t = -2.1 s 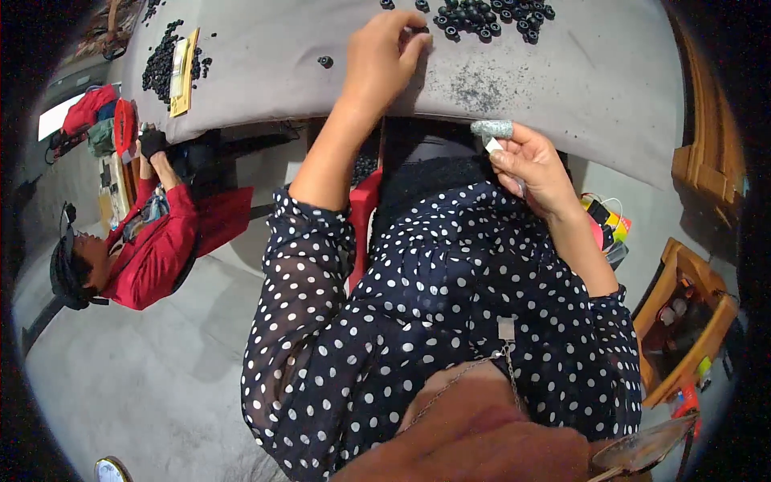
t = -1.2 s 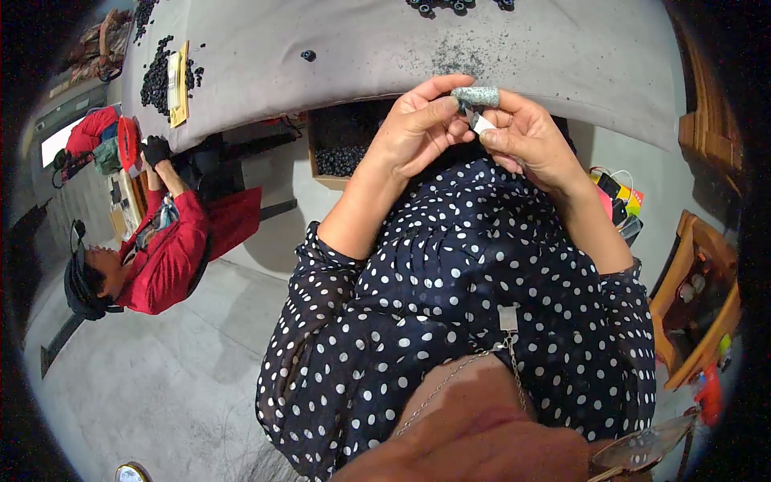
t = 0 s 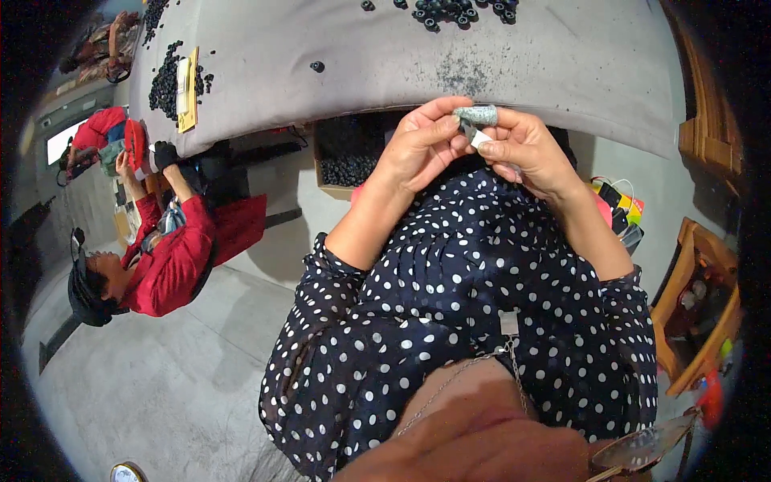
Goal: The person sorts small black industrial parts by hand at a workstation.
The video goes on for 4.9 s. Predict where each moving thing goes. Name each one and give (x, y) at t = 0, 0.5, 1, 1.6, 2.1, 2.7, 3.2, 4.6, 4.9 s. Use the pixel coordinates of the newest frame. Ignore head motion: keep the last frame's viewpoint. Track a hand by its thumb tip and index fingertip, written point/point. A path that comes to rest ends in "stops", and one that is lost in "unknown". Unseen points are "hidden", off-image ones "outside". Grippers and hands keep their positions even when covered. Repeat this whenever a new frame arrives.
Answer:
small white-handled blade: (478, 139) (480, 142) (481, 147) (482, 141) (481, 147) (481, 141) (485, 128) (481, 125) (482, 122)
left hand: (452, 120)/(468, 101) (452, 124)/(468, 99) (451, 127)/(471, 103) (452, 129)/(475, 109) (450, 130)/(473, 106) (452, 132)/(477, 107) (339, 57)/(339, 49) (376, 18)/(376, 15) (372, 16)/(369, 12)
right hand: (481, 143)/(466, 130) (481, 148)/(465, 129) (481, 154)/(464, 131) (484, 147)/(466, 131) (481, 154)/(465, 132) (481, 147)/(466, 128) (484, 134)/(470, 117) stops

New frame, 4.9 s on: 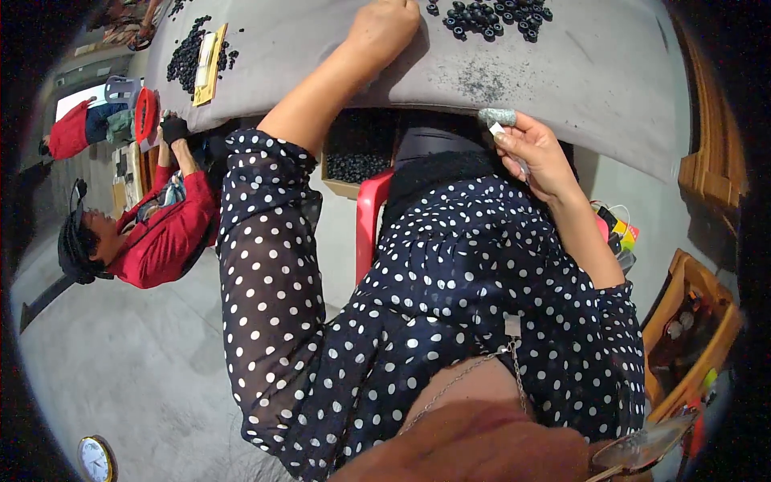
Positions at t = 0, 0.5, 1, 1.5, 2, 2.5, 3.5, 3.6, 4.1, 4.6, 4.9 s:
small white-handled blade: (496, 129) (505, 125) (500, 138) (495, 145) (495, 144) (500, 141) (497, 151) stops
small black rubber ring: hidden (437, 17) (484, 115) (482, 125) (482, 128) (485, 126) (482, 132) stops
left hand: (405, 18)/(403, 15) (433, 26)/(433, 23) (477, 102)/(491, 97) (471, 109)/(490, 105) (473, 115)/(490, 106) (478, 114)/(493, 100) (475, 121)/(490, 104) stops
right hand: (498, 137)/(486, 121) (506, 131)/(496, 116) (503, 144)/(490, 117) (495, 151)/(483, 127) (498, 150)/(483, 130) (502, 147)/(487, 127) (498, 156)/(484, 131) (497, 157)/(484, 133) stops

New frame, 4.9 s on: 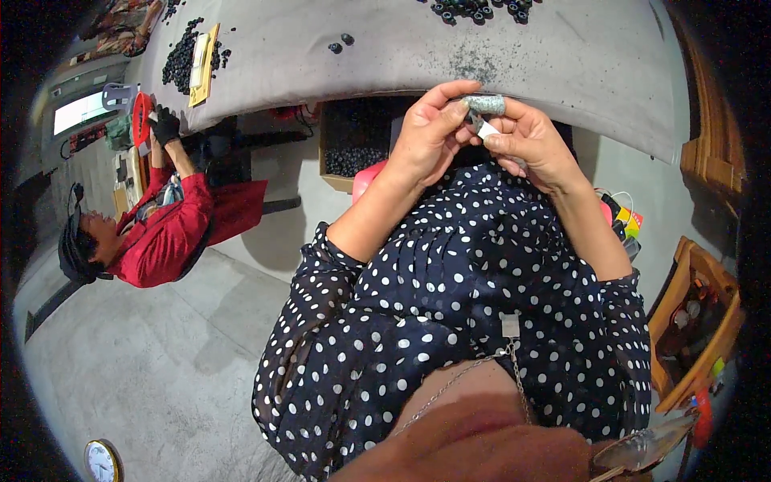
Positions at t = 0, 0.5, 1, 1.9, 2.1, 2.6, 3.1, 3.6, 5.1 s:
small white-handled blade: (487, 130) (486, 135) (486, 125) (488, 122) (488, 120) (485, 119) (490, 120) (479, 120) (500, 106)
small black rubber ring: (471, 113) (471, 115) (472, 116) (316, 49) stops
small black rubber ring: hidden hidden hidden (448, 18) (447, 17) hidden hidden hidden (439, 77)
left hand: (464, 105)/(476, 87) (460, 105)/(473, 85) (463, 109)/(473, 89) (436, 23)/(438, 11) (455, 23)/(450, 10) (451, 16)/(444, 12) (466, 92)/(485, 73) (481, 409)/(531, 387) (424, 70)/(433, 72)
right hand: (488, 136)/(473, 119) (487, 138)/(473, 114) (488, 131)/(473, 116) (487, 129)/(474, 110) (489, 126)/(476, 109) (485, 126)/(472, 110) (488, 124)/(476, 111) (482, 124)/(468, 111) (497, 114)/(486, 95)

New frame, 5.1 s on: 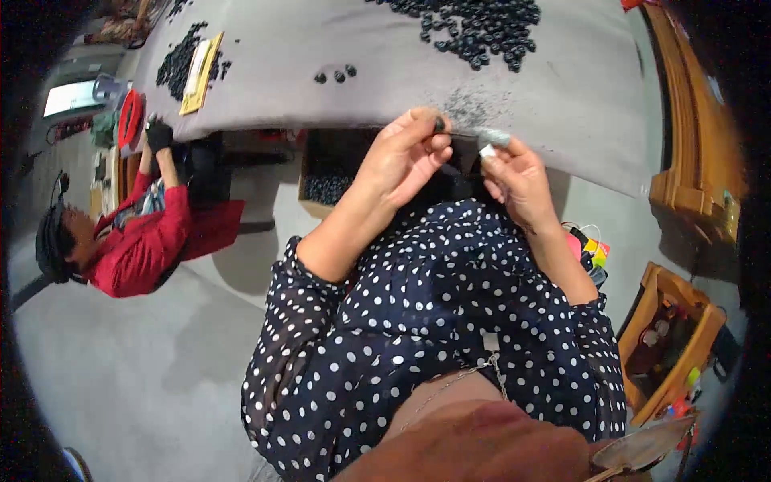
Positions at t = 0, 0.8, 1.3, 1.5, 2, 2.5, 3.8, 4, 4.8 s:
small white-handled blade: (488, 153) (473, 167) (473, 169) (473, 170) (471, 173) (469, 174) (478, 161) stops
small black rubber ring: (438, 124) (460, 147) (461, 152) (460, 153) (455, 157) (455, 160) (357, 81) hidden hidden
left hand: (426, 116)/(433, 118) (445, 132)/(455, 138) (448, 140)/(451, 145) (448, 139)/(452, 147) (445, 141)/(446, 153) (440, 143)/(454, 154) (373, 78)/(368, 77) (381, 62)/(383, 55) (434, 41)/(429, 41)
right hand: (484, 160)/(476, 141) (473, 175)/(465, 144) (474, 176)/(464, 149) (474, 176)/(464, 153) (472, 178)/(461, 158) (471, 180)/(461, 159) (477, 165)/(468, 151) stops

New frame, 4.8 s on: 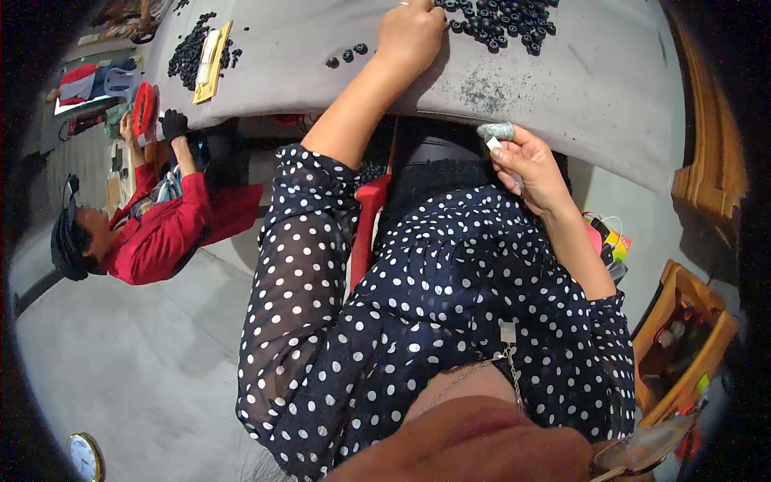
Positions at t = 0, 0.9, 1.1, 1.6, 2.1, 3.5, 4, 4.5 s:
small black rubber ring: hidden (476, 132) (476, 134) (477, 136) (476, 138) hidden (383, 18) (383, 18)
small black rubber ring: hidden hidden hidden hidden hidden (453, 27) (457, 23) (466, 88)
left hand: (445, 20)/(440, 20) (460, 125)/(477, 119) (461, 128)/(479, 123) (466, 130)/(481, 120) (466, 131)/(481, 121) (387, 59)/(386, 53) (456, 22)/(453, 16) (457, 84)/(463, 72)
right hand: (494, 150)/(485, 135) (492, 161)/(481, 129) (487, 159)/(477, 132) (491, 159)/(476, 136) (491, 158)/(476, 138) (488, 155)/(476, 138) (493, 148)/(482, 130) (501, 143)/(492, 118)

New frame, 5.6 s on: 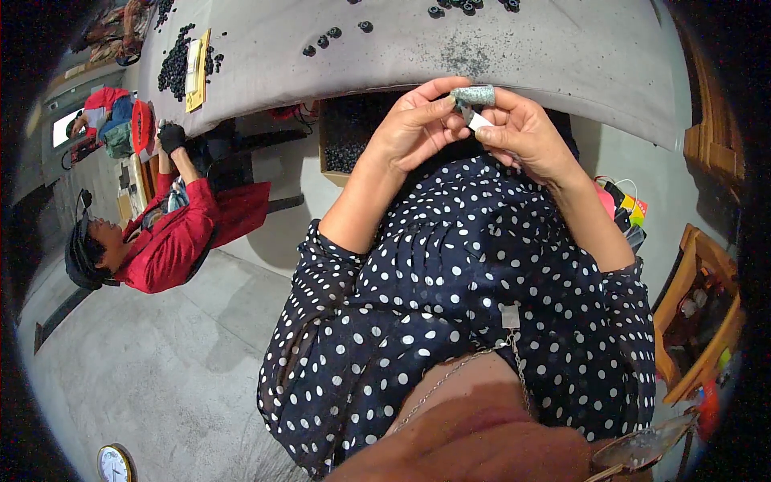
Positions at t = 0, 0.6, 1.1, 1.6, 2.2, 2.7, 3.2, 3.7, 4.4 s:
small white-handled blade: (477, 122) (478, 123) (478, 126) (479, 124) (497, 99) (494, 96) (489, 101) (488, 98) (496, 97)
small black rubber ring: (459, 106) (461, 109) (460, 109) (461, 112) (431, 58) (394, 43) (359, 32) (328, 24) (328, 24)
small black rubber ring: (435, 12) (435, 12) (435, 12) (435, 12) (435, 12) (435, 12) (435, 12) (440, 9) (446, 55)
left hand: (447, 99)/(465, 84) (448, 106)/(470, 86) (448, 107)/(468, 83) (449, 106)/(469, 86) (420, 64)/(427, 42) (381, 2)/outside (358, 12)/(355, 9) (438, 8)/(436, 3) (434, 47)/(446, 46)
right hand: (479, 126)/(463, 105) (480, 124)/(465, 111) (477, 132)/(463, 113) (480, 129)/(465, 111) (496, 107)/(483, 92) (497, 100)/(487, 90) (491, 104)/(479, 92) (490, 103)/(478, 92) (494, 102)/(483, 85)

